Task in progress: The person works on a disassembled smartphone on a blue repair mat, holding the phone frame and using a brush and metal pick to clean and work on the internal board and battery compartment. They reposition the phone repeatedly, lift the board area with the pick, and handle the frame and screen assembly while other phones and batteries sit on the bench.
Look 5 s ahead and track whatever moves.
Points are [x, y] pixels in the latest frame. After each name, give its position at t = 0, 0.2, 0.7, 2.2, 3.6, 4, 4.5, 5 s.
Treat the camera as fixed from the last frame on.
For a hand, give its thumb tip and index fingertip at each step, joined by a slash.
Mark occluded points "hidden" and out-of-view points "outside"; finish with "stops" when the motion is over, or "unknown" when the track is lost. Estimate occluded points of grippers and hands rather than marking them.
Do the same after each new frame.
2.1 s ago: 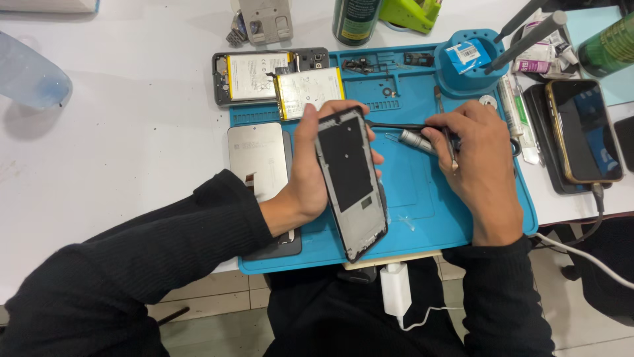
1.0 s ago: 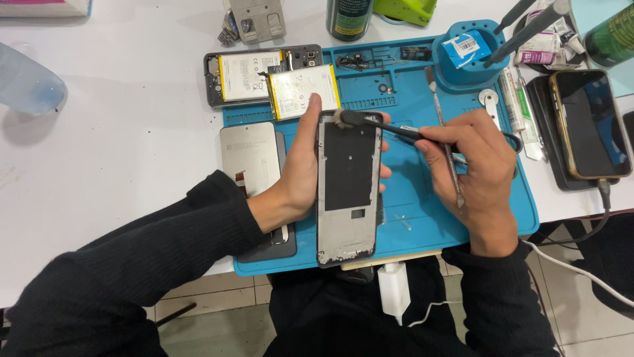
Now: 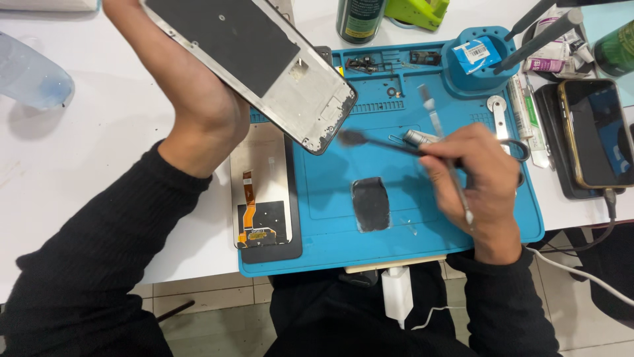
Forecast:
phone frame with circuit board: [253, 58] [258, 66] [326, 136] [273, 80] [351, 208] [341, 179] [280, 94] [270, 77]
black-handled brush: [406, 150] [410, 145] [386, 174] [404, 145] [414, 148] [421, 139] [405, 155] [389, 181]
double-ended metal pick: [447, 159] [448, 155] [428, 175] [436, 161] [448, 172] [455, 170] [440, 180] [429, 197]
left hand: [165, 18]/outside [218, 25]/outside [250, 67]/[323, 60] [230, 21]/outside [342, 92]/[397, 154] [309, 51]/[379, 110] [247, 41]/[260, 15] [256, 38]/[188, 2]
right hand: [421, 155]/[431, 146] [422, 153]/[434, 143] [399, 179]/[409, 165] [413, 156]/[421, 149] [419, 155]/[429, 146] [427, 150]/[436, 143] [412, 166]/[420, 158] [399, 192]/[408, 182]

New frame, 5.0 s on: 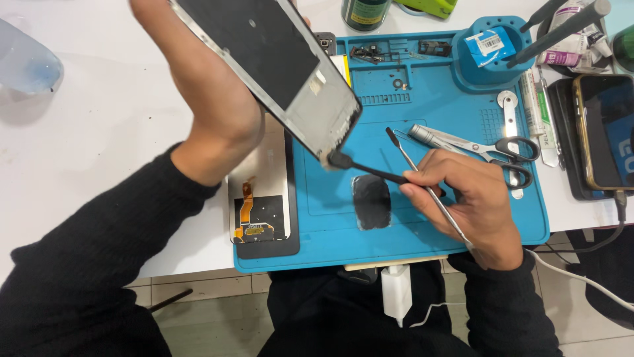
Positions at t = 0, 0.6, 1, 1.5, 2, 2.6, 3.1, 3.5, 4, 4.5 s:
phone frame with circuit board: [270, 64] [357, 196] [340, 170] [302, 105] [273, 76] [302, 122] [318, 119] [323, 107] [370, 133] [400, 110]
black-handled brush: [391, 177] [403, 156] [417, 134] [412, 165] [403, 186] [414, 129] [389, 144] [399, 138] stops
double-ended metal pick: [432, 193] [440, 186] [450, 178] [449, 198] [443, 214] [437, 162] [416, 167] [406, 163] [397, 163] [397, 163]
left hand: [256, 22]/outside [323, 81]/[404, 140] [304, 54]/[377, 108] [233, 25]/[321, 32] [225, 39]/outside [283, 41]/[299, 37] [345, 85]/[321, 43] [348, 60]/[345, 30] [368, 119]/[386, 50] [367, 84]/[360, 57]
right hand: [401, 187]/[411, 178] [410, 169]/[423, 164] [424, 151]/[436, 152] [416, 177]/[435, 175] [405, 195]/[426, 190] [419, 146]/[438, 146] [398, 178]/[409, 154] [421, 185]/[397, 149] [373, 209]/[407, 127] [439, 170]/[411, 146]

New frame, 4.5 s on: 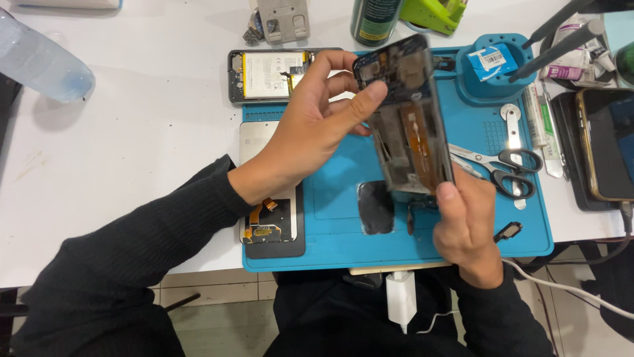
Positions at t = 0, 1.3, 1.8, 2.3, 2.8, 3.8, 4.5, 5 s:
phone frame with circuit board: [406, 121] [361, 105] [333, 86] [315, 81] [305, 81] [310, 90] [326, 111] [327, 112]
black-handled brush: [404, 147] [404, 147] [404, 147] [404, 147] [404, 147] [424, 133] stops
double-ended metal pick: [409, 203] [409, 203] [409, 203] [409, 203] [409, 156] [462, 116] [385, 193] [543, 115]
dark rounded rectangular patch: [375, 207] [375, 207] [375, 207] [375, 207] [375, 207] [375, 207] [375, 207] [468, 158]
small black speaker module: [507, 232] [490, 218] [491, 128] [468, 122] stops
small silver and black speaker module: hidden [362, 173] [327, 154] [304, 150] [297, 149] [306, 160] [324, 176] [327, 178]
loose white battery with yellow edges: [317, 91] [317, 91] [317, 91] [317, 91] [317, 91] [352, 88] hidden hidden
silver precision screwdriver: [462, 165] [462, 165] [462, 165] [462, 165] [462, 165] [455, 152] [454, 176] [454, 176]
left hand: [374, 96]/[367, 70] [337, 64]/[331, 58] [313, 39]/[314, 39] [284, 29]/[297, 34] [274, 29]/[290, 41] [276, 36]/[295, 50] [300, 59]/[356, 61] [305, 70]/[359, 66]
right hand: [443, 179]/[417, 156] [481, 224]/[498, 213] [495, 142]/[505, 140] [438, 183]/[444, 160] [421, 174]/[428, 178] [437, 154]/[465, 150] [352, 235]/[397, 210] [489, 155]/[523, 155]

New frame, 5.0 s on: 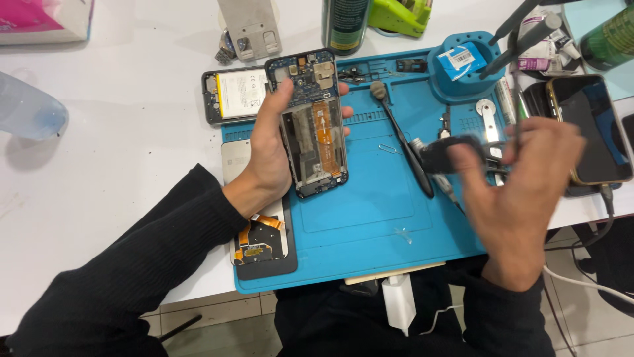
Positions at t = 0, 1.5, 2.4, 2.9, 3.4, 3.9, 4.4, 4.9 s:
phone frame with circuit board: [308, 123] [330, 123] [326, 120] [328, 120] [328, 119] [331, 119] [333, 121] [327, 122]
double-ended metal pick: [517, 107] [401, 249] [426, 229] [429, 225] [422, 249] [394, 253] [389, 249] [383, 249]
left hand: [282, 84]/[335, 74] [317, 160]/[346, 90] [314, 150]/[342, 91] [315, 152]/[345, 88] [314, 150]/[341, 87] [316, 152]/[345, 91] [319, 157]/[341, 85] [313, 157]/[342, 99]
right hand: [471, 150]/[503, 147] [364, 248]/[365, 237] [431, 244]/[396, 232] [429, 247]/[413, 218] [378, 235]/[371, 219] [355, 237]/[346, 216] [348, 233]/[339, 210] [340, 234]/[328, 207]

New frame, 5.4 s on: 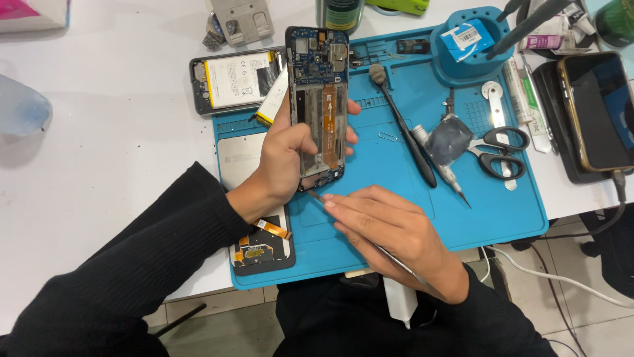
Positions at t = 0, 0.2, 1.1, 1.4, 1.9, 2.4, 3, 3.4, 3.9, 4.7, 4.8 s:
phone frame with circuit board: [318, 109] [313, 106] [318, 110] [308, 110] [283, 104] [291, 99] [328, 109] [357, 145] [355, 234] [374, 234] [380, 233]
double-ended metal pick: [376, 244] [377, 245] [381, 238] [373, 242] [368, 247] [442, 246] [424, 232] [430, 209] [437, 242] [465, 249] [472, 246]
small silver and black speaker module: [313, 181] [314, 178] [312, 182] [308, 181] [320, 170] [382, 188] [382, 188] [382, 188] [382, 188] [380, 180] [371, 178]
left hand: [307, 143]/[336, 85] [307, 138]/[331, 84] [306, 146]/[337, 84] [301, 143]/[329, 87] [288, 129]/[303, 77] [292, 122]/[308, 65] [327, 104]/[335, 79] [336, 131]/[348, 88] [354, 190]/[349, 177] [375, 191]/[378, 179] [370, 188]/[374, 175]
right hand: [338, 228]/[326, 201] [340, 227]/[328, 200] [338, 226]/[326, 199] [331, 228]/[321, 201] [335, 223]/[328, 196] [399, 212]/[388, 182] [373, 209]/[392, 174] [369, 224]/[409, 162] [400, 274]/[396, 209] [424, 275]/[419, 214] [429, 275]/[426, 215]

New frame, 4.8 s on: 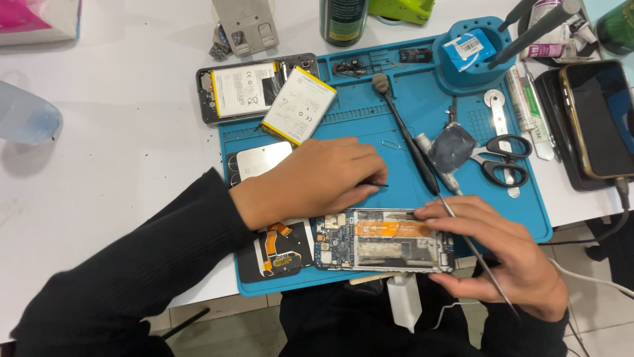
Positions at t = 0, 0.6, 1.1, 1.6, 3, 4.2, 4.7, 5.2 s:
phone frame with circuit board: [383, 240] [369, 228] [362, 215] stops
black-handled brush: [406, 134] [406, 134] [408, 141] [418, 146] [404, 165] [408, 158] [395, 160] [391, 168]
double-ended metal pick: [475, 252] [456, 233] [460, 180] [473, 185] [464, 182] [468, 187] [457, 188] [446, 194]
small silver and black speaker module: [374, 184] [340, 172] [345, 184] [329, 143] [321, 134] [319, 137] [325, 133] [340, 143]
left hand: [374, 194]/[377, 181] [342, 184]/[341, 171] [344, 195]/[343, 184] [317, 137]/[332, 148] [324, 141]/[346, 135] [309, 117]/[343, 115] [320, 140]/[339, 111] [327, 154]/[356, 136]
right hand: [433, 281]/[429, 221] [421, 259]/[407, 206] [431, 180]/[437, 158] [454, 161]/[452, 142] [425, 171]/[434, 163] [434, 163]/[441, 164] [424, 167]/[431, 164] [413, 171]/[425, 165]

